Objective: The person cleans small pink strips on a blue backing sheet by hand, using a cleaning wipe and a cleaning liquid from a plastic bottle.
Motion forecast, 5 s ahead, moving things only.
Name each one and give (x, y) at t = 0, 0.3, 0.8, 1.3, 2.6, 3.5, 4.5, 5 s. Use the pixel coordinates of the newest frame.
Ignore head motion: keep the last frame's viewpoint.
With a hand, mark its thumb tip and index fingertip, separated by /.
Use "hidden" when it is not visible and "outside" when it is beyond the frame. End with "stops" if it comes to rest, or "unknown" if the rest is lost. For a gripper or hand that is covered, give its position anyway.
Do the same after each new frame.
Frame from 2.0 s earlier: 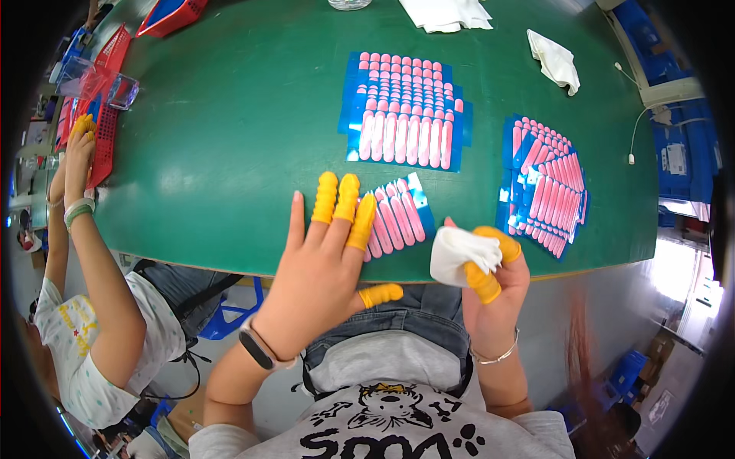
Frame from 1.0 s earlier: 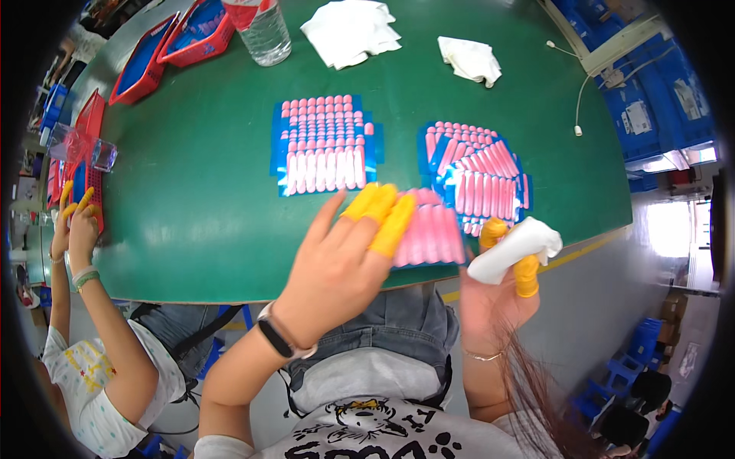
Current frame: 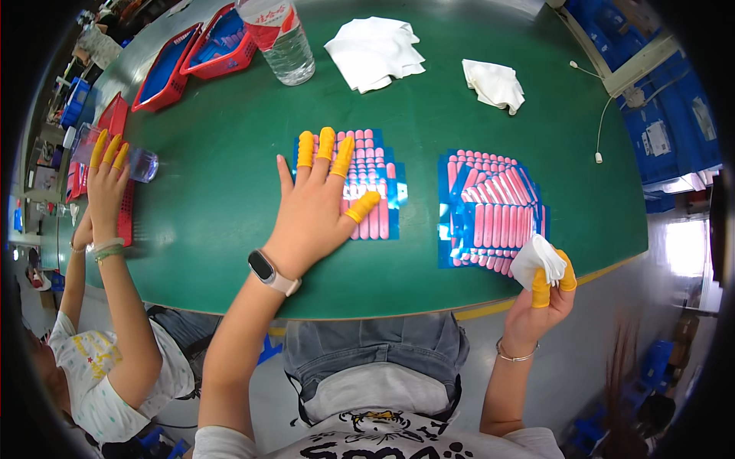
folded white cleaning wipe: (537, 263) (517, 268) (344, 269) (352, 256) (378, 270) (352, 288) (360, 309) (401, 256)
blue sheet of pink strips: (351, 216) (348, 240) (368, 276) (371, 276) (381, 273) (371, 266) (360, 281) (365, 285)
left hand: (369, 198)/(344, 141) (347, 286)/(324, 229) (383, 351)/(354, 311) (380, 339)/(355, 316) (380, 347)/(363, 316) (370, 342)/(358, 313) (332, 321)/(326, 284) (342, 297)/(326, 279)
right hand: (540, 275)/(556, 253) (520, 287)/(540, 260) (368, 290)/(359, 281) (370, 286)/(370, 279) (385, 289)/(371, 267) (376, 300)/(358, 288) (383, 320)/(363, 307) (403, 274)/(391, 254)

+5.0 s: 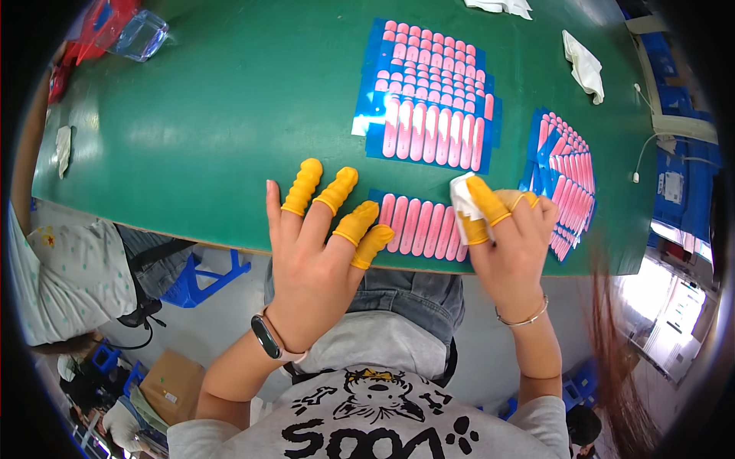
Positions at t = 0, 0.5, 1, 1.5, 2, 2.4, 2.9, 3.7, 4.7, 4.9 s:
folded white cleaning wipe: (466, 201) (424, 233) (477, 202) (462, 307) (477, 310) (576, 277) (589, 251) (415, 215) (458, 213) (460, 204)
blue sheet of pink strips: (424, 228) (424, 228) (427, 224) (421, 246) (444, 262) (559, 231) (574, 202) stops
blue sheet of pink strips: (432, 134) (432, 134) (432, 134) (432, 134) (432, 134) (432, 134) (425, 133) (439, 229) (438, 225) (437, 221)
left hand: (379, 236)/(365, 208) (374, 236)/(379, 203) (374, 235)/(378, 200) (370, 273)/(368, 223) (389, 295)/(414, 261) (498, 252)/(540, 224) (391, 192)/(397, 125) (400, 299)/(392, 252) (394, 295)/(396, 254) (392, 294)/(395, 254)
right hand: (460, 223)/(457, 196) (435, 258)/(430, 239) (476, 224)/(480, 201) (465, 314)/(459, 277) (490, 319)/(480, 281) (575, 280)/(584, 259) (588, 256)/(600, 241) (440, 239)/(439, 232) (479, 227)/(477, 212) (470, 227)/(467, 209)

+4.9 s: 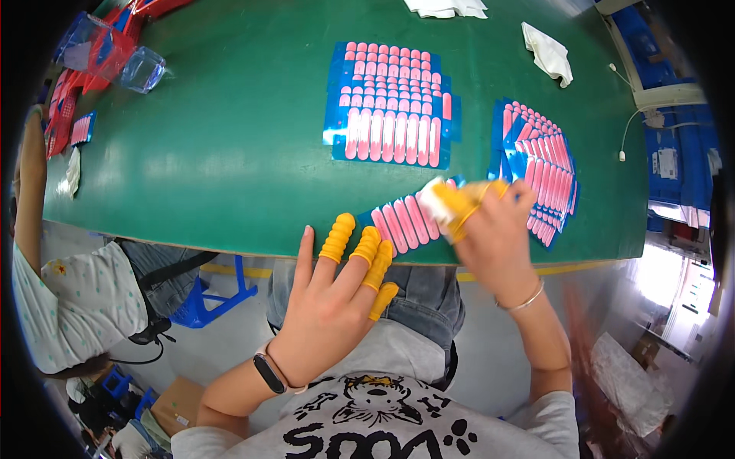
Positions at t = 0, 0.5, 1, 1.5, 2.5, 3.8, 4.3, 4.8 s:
folded white cleaning wipe: (435, 202) (402, 239) (423, 231) (458, 190) (481, 276) (462, 198) (376, 212) (359, 234)
blue sheet of pink strips: (415, 219) (419, 220) (421, 220) (427, 221) (442, 239) (554, 187) stops
blue sheet of pink strips: (392, 138) (392, 138) (392, 138) (392, 138) (392, 138) (374, 212) (355, 220) (363, 222)
left hand: (381, 293)/(380, 254) (379, 292)/(381, 254) (381, 293)/(384, 253) (396, 293)/(393, 250) (436, 276)/(438, 227) (403, 249)/(375, 196) (389, 278)/(368, 233) (378, 294)/(357, 250)
right hand: (448, 222)/(442, 205) (430, 248)/(426, 240) (444, 243)/(443, 234) (461, 214)/(460, 191) (485, 282)/(483, 255) (454, 208)/(471, 188) (392, 230)/(384, 211) (385, 247)/(391, 239)

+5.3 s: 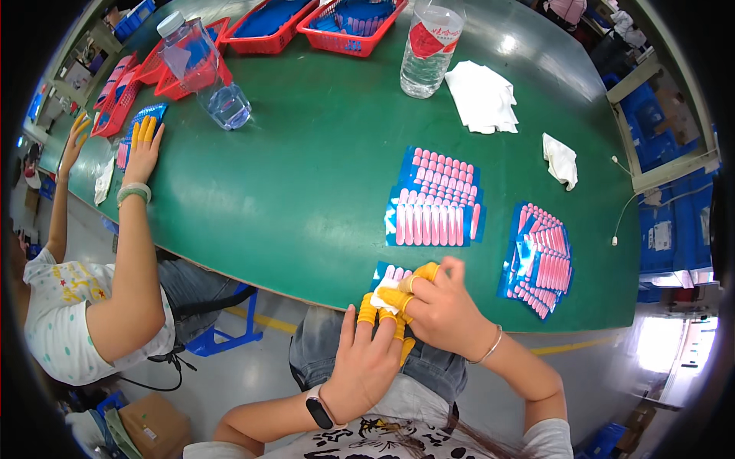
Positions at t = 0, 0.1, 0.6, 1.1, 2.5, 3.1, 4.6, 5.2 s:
folded white cleaning wipe: (386, 296) (398, 271) (390, 286) (393, 299) (431, 323) (480, 348) (493, 310) (416, 287)
blue sheet of pink strips: (410, 288) (410, 289) (410, 289) (411, 288) hidden (424, 293) (541, 270) (541, 270)
blue sheet of pink strips: (430, 225) (430, 225) (430, 225) (430, 225) (430, 225) (430, 225) (431, 288) (427, 289)
right hand: (407, 311)/(399, 304) (418, 283)/(410, 274) (411, 306)/(406, 300) (419, 306)/(420, 300) (447, 335)/(436, 324) (473, 354)/(479, 331) (480, 319)/(497, 297) (434, 298)/(430, 291)

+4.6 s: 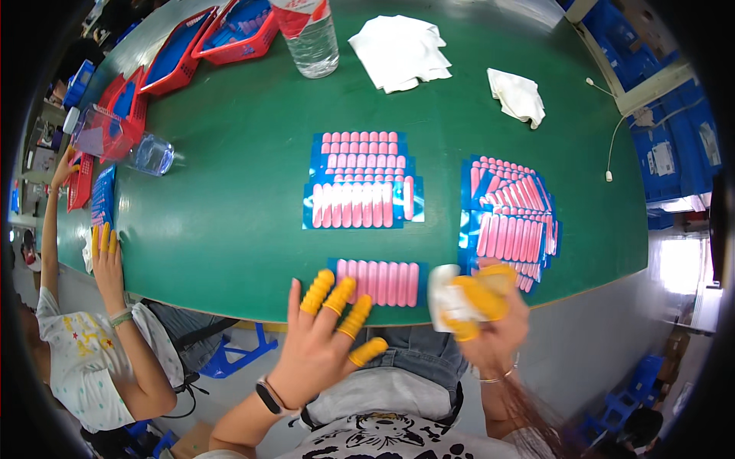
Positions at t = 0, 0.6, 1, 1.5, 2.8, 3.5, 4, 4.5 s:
folded white cleaning wipe: (451, 298) (367, 281) (358, 264) (408, 285) (355, 288) (450, 319) (434, 354) (558, 343)
blue sheet of pink strips: (377, 282) (381, 281) (384, 278) (383, 281) (377, 278) (376, 285) (396, 316) (501, 325)
left hand: (377, 347)/(363, 303) (383, 343)/(371, 310) (382, 341)/(374, 314) (378, 342)/(377, 309) (374, 339)/(371, 307) (377, 335)/(366, 290) (379, 342)/(387, 305) (459, 363)/(484, 310)
right hand: (438, 310)/(451, 283) (388, 290)/(383, 282) (378, 274)/(375, 265) (431, 292)/(422, 286) (384, 287)/(384, 283) (440, 325)/(446, 300) (431, 361)/(428, 338) (568, 353)/(563, 318)

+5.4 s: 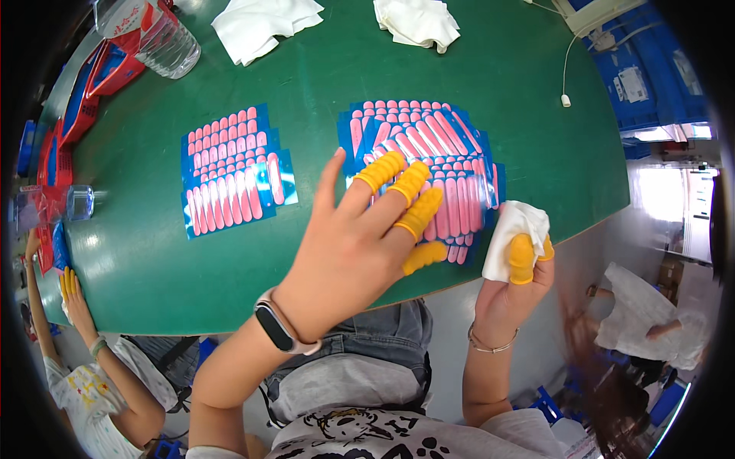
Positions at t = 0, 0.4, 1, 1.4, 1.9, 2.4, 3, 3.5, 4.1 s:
folded white cleaning wipe: (514, 239) (532, 258) (288, 279) (297, 244) (306, 262) (270, 260) (278, 234) (317, 295) (358, 346)
blue sheet of pink strips: (443, 207) (437, 221) stops
blue sheet of pink strips: (224, 202) (225, 204) (297, 263) (294, 260) (294, 261) (300, 261) (296, 261) (300, 260) (295, 265)
left hand: (423, 253)/(434, 195) (235, 261)/(212, 215) (337, 358)/(278, 301) (347, 358)/(276, 294) (341, 352)/(274, 293) (338, 351)/(281, 296) (333, 345)/(278, 294) (329, 342)/(279, 291) (307, 311)/(266, 251)
right hand: (517, 248)/(524, 216) (534, 268)/(544, 234) (319, 294)/(296, 273) (321, 271)/(297, 254) (333, 290)/(314, 274) (298, 280)/(289, 266) (300, 268)/(291, 255) (345, 306)/(318, 297) (361, 358)/(347, 342)

